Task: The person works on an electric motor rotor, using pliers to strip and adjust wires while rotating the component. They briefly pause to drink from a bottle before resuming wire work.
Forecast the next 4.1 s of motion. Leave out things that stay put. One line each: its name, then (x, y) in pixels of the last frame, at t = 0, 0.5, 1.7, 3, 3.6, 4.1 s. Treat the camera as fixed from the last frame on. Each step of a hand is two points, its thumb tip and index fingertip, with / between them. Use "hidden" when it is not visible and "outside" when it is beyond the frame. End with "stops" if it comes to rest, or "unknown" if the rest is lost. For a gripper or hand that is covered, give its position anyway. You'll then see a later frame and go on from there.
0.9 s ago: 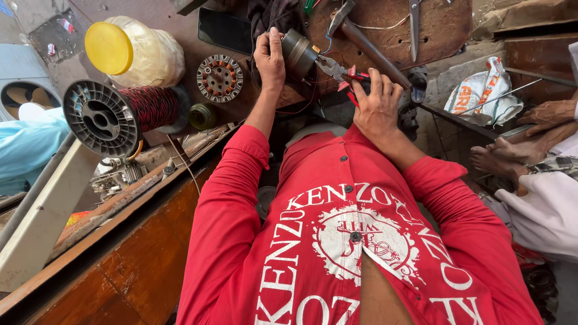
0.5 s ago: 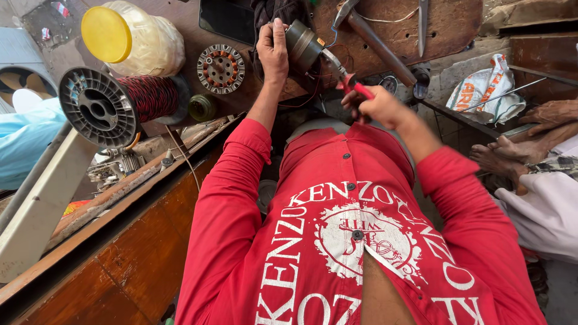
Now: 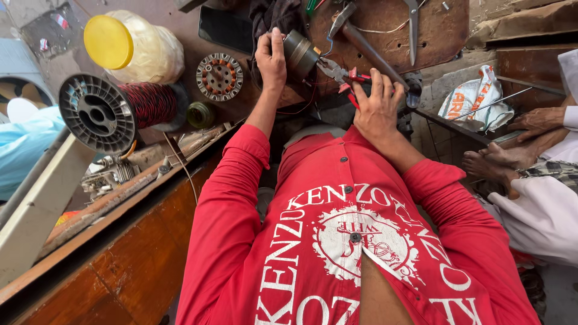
cylindrical metal electric motor: (300, 53) (301, 51) (299, 53) (294, 56) (290, 63) (288, 72)
red-handled pliers: (345, 79) (346, 79) (343, 80) (339, 86) (334, 95) (341, 102)
left hand: (277, 18)/(285, 30) (274, 15)/(272, 10) (264, 11)/(276, 23) (267, 8)/(265, 24) (262, 19)/(252, 36) (302, 93)/(269, 46)
right hand: (362, 103)/(356, 82) (362, 103)/(356, 86) (358, 106)/(353, 87) (357, 114)/(343, 111) (353, 119)/(342, 112) (360, 130)/(350, 106)

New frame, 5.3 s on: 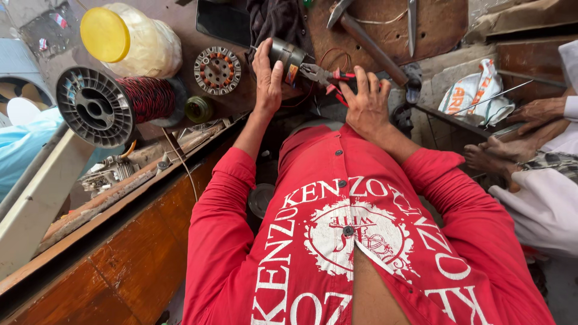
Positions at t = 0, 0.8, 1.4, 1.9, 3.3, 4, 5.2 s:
red-handled pliers: (329, 79) (335, 87) (337, 77) (341, 74) (339, 90) (340, 80) (330, 93)
left hand: (288, 64)/(268, 32) (306, 76)/(274, 34) (303, 68)/(267, 32) (259, 28)/(266, 19) (266, 30)/(272, 37) (253, 28)/(257, 22) (273, 38)/(266, 54)
right hand: (351, 99)/(343, 81) (353, 112)/(338, 100) (359, 96)/(349, 78) (365, 95)/(353, 77) (358, 118)/(344, 104) (361, 104)/(351, 87) (352, 122)/(333, 113)

